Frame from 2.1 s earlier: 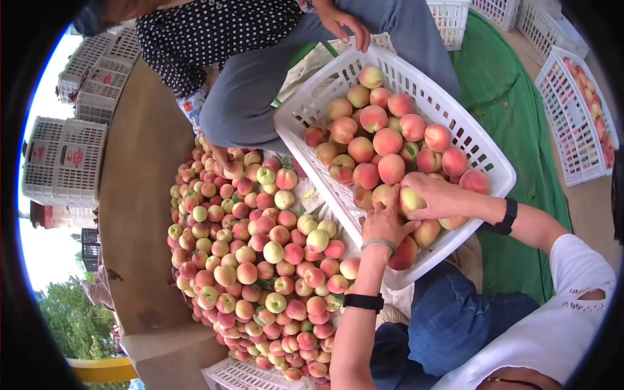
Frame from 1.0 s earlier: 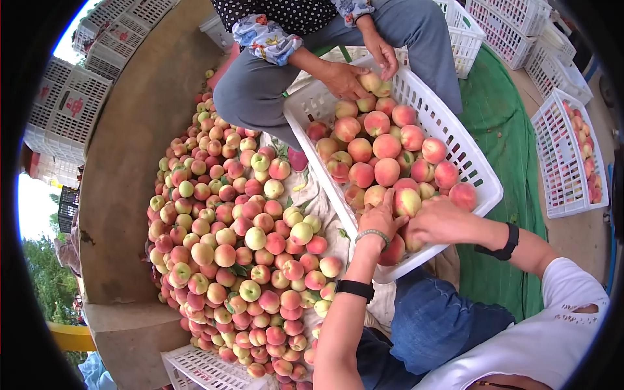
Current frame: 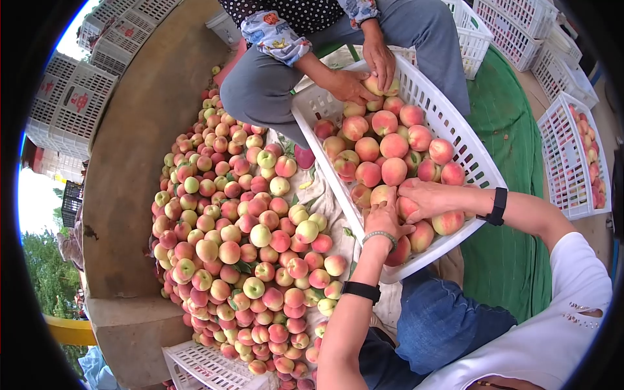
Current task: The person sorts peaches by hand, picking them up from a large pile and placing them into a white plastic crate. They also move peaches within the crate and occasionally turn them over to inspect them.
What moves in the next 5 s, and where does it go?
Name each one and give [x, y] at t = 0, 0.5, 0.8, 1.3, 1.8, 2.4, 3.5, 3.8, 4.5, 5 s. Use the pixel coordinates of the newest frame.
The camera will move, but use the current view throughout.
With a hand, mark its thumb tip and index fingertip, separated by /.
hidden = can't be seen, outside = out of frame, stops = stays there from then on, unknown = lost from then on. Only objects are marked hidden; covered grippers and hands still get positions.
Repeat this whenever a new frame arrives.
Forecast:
red and yellow peach: hidden hidden hidden [298, 238] [292, 251] [434, 171] [434, 192] stops
left hand: [411, 231]/[391, 185] [419, 231]/[395, 194] [420, 233]/[400, 193] [415, 219]/[404, 198] [423, 216]/[406, 194] [425, 240]/[405, 194] [425, 239]/[404, 194] [426, 239]/[405, 194] [426, 238]/[407, 191] [430, 228]/[413, 185]
right hand: [412, 223]/[405, 197] [416, 225]/[397, 192] [390, 199]/[379, 182] [305, 245]/[298, 231] [304, 256]/[285, 250] [429, 187]/[418, 172] [433, 208]/[424, 193] [431, 206]/[423, 187] [426, 224]/[415, 191] [431, 219]/[422, 184]

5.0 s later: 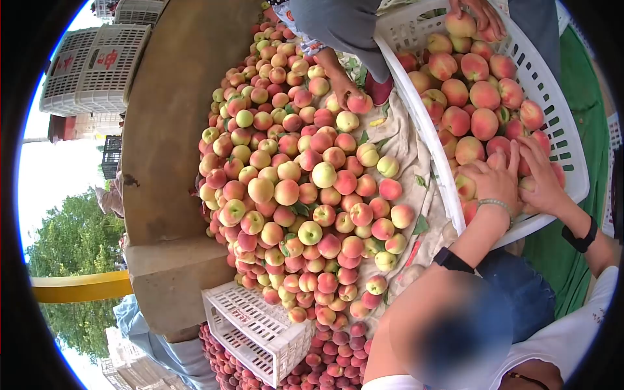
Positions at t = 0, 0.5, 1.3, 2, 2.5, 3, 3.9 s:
red and yellow peach: [522, 159] [527, 159] hidden hidden hidden hidden [532, 136]
left hand: [517, 200]/[507, 144] [531, 209]/[520, 150] [523, 200]/[513, 140] [526, 211]/[513, 140] [523, 212]/[514, 138] [520, 200]/[512, 148] [516, 202]/[503, 148]
right hand: [518, 189]/[517, 146] [530, 167]/[530, 137] [533, 158]/[531, 144] [535, 162]/[531, 144] [524, 67]/[499, 45] [470, 101]/[460, 85] [549, 157]/[533, 128]

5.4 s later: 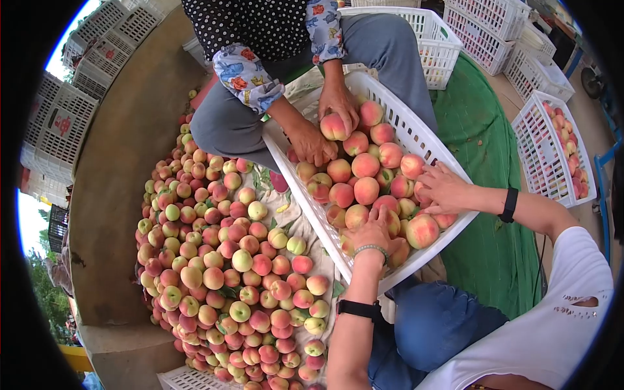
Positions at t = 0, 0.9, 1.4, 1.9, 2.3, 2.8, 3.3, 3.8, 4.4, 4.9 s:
left hand: [401, 244]/[380, 206] [383, 230]/[359, 204] [284, 304]/[276, 297] [357, 230]/[356, 228] [361, 255]/[360, 230] [361, 256]/[360, 223] [363, 246]/[355, 223] [372, 245]/[358, 212] outside [295, 339]/[274, 337]

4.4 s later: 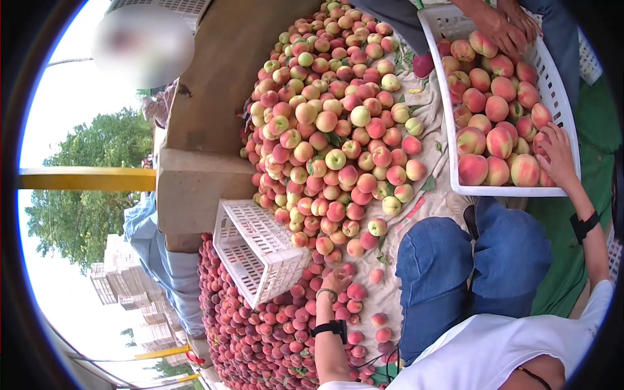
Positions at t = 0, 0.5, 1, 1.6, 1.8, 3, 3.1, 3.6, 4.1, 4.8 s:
red peach: [361, 195] [361, 195] [363, 198] [365, 202] [362, 205] [528, 141] [526, 144] [534, 145] stops
left hand: [350, 276]/[342, 269] [367, 210]/[350, 198] [362, 201]/[351, 187] [375, 206]/[354, 198] [357, 205]/[358, 199] [538, 147]/[521, 127] [537, 150]/[521, 128] [535, 161]/[528, 125] [531, 161]/[527, 122] [526, 157]/[526, 114]
right hand: [543, 159]/[544, 147] [543, 160]/[541, 131] [540, 161]/[544, 134] [541, 159]/[541, 130] [544, 158]/[544, 128] [548, 162]/[555, 128] [547, 162]/[554, 129] [543, 160]/[552, 128] [539, 161]/[542, 127] [534, 158]/[534, 126]

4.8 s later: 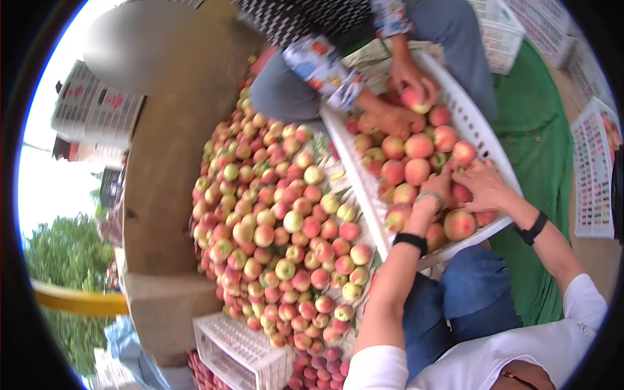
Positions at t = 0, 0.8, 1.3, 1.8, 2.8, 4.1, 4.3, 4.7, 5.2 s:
pale orange peach: hidden [328, 334] [327, 335] [332, 334] [345, 323] hidden hidden hidden hidden
large pink-orange peach: hidden [312, 346] [312, 346] [312, 346] [314, 345] [372, 236] [422, 183] [458, 154] [465, 153]
left hand: [458, 206]/[446, 164] [337, 331]/[328, 335] [353, 327]/[333, 330] [334, 327]/[324, 334] [322, 342]/[303, 350] [373, 246]/[364, 216] [427, 183]/[415, 169] [457, 147]/[446, 140] [474, 158]/[452, 138]
right hand: [465, 207]/[457, 176] [471, 203]/[450, 176] [473, 201]/[450, 175] [474, 198]/[452, 172] [474, 195]/[452, 172] [471, 206]/[452, 184] [472, 203]/[455, 185] stops

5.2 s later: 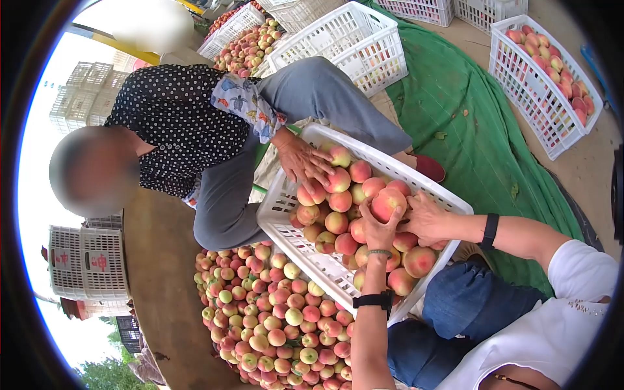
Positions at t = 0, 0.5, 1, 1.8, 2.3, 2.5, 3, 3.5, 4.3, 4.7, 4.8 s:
large pink-orange peach: [388, 205] [388, 193] [374, 181] [387, 210] [388, 208] [391, 206] [395, 203] [393, 206] stops
left hand: [397, 206]/[371, 199] [386, 224]/[371, 200] [369, 215]/[351, 196] [393, 209]/[377, 203] [379, 201]/[382, 198] [389, 204]/[382, 196] [404, 207]/[379, 192] [409, 215]/[376, 197] [416, 233]/[374, 215] [415, 235]/[372, 208] [415, 235]/[372, 209]
right hand: [418, 235]/[395, 231] [420, 241]/[399, 230] [419, 241]/[398, 231] [419, 240]/[399, 232] [419, 239]/[399, 232] [421, 238]/[401, 231] [424, 233]/[410, 224] [395, 213]/[376, 201] [404, 220]/[379, 211] [431, 219]/[404, 204] [433, 217]/[409, 207]

